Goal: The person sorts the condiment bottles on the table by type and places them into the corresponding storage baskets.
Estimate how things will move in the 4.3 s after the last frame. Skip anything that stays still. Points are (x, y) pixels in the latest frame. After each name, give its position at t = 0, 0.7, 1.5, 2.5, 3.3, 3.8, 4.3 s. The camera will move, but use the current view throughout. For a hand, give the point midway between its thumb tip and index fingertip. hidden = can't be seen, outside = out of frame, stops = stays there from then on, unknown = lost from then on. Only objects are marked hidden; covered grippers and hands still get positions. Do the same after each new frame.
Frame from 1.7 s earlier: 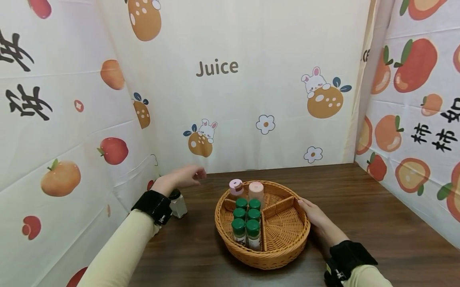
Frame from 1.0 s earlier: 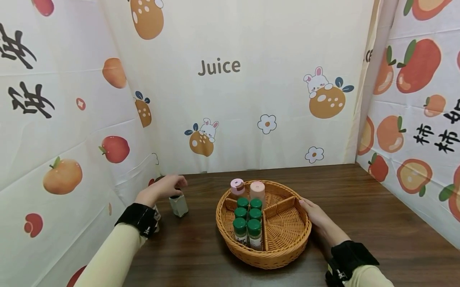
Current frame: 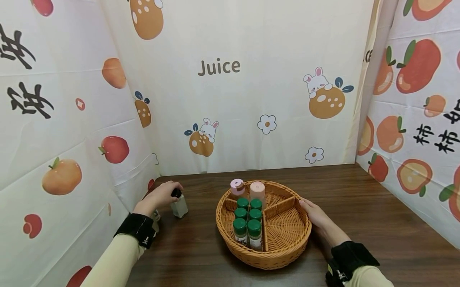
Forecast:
square spice jar with black lid: (179, 203) (182, 201) (206, 210) hidden hidden hidden hidden
left hand: (179, 198) (181, 196) (206, 206) outside unknown

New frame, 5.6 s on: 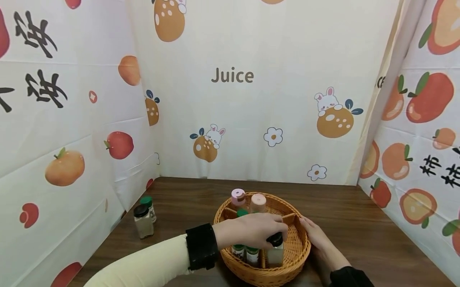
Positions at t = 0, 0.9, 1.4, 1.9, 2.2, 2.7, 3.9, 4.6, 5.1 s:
square spice jar with black lid: (144, 222) (144, 222) (144, 222) (144, 223) (144, 223) (147, 228) (205, 243) (254, 214) (274, 206)
left hand: (279, 248) (253, 222) (160, 205) (144, 214) (144, 214) (148, 220) (210, 236) (262, 205) (281, 199)

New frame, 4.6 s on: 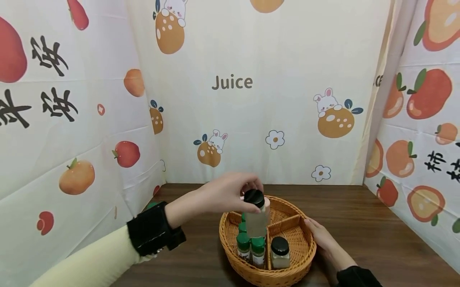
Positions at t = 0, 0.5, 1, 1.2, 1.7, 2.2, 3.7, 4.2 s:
square spice jar with black lid: (255, 214) (276, 206) (277, 219) (279, 222) (279, 227) stops
left hand: (262, 205) (282, 199) (284, 214) (285, 219) (285, 229) (282, 230) (192, 195) (163, 202)

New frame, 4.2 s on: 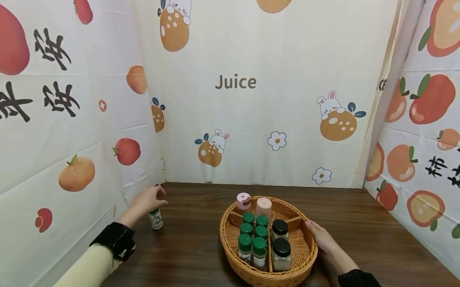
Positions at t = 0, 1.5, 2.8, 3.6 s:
spice bottle with green cap: (156, 218) (157, 215) (222, 211) (235, 221)
left hand: (164, 202) (157, 211) (225, 207) (239, 218)

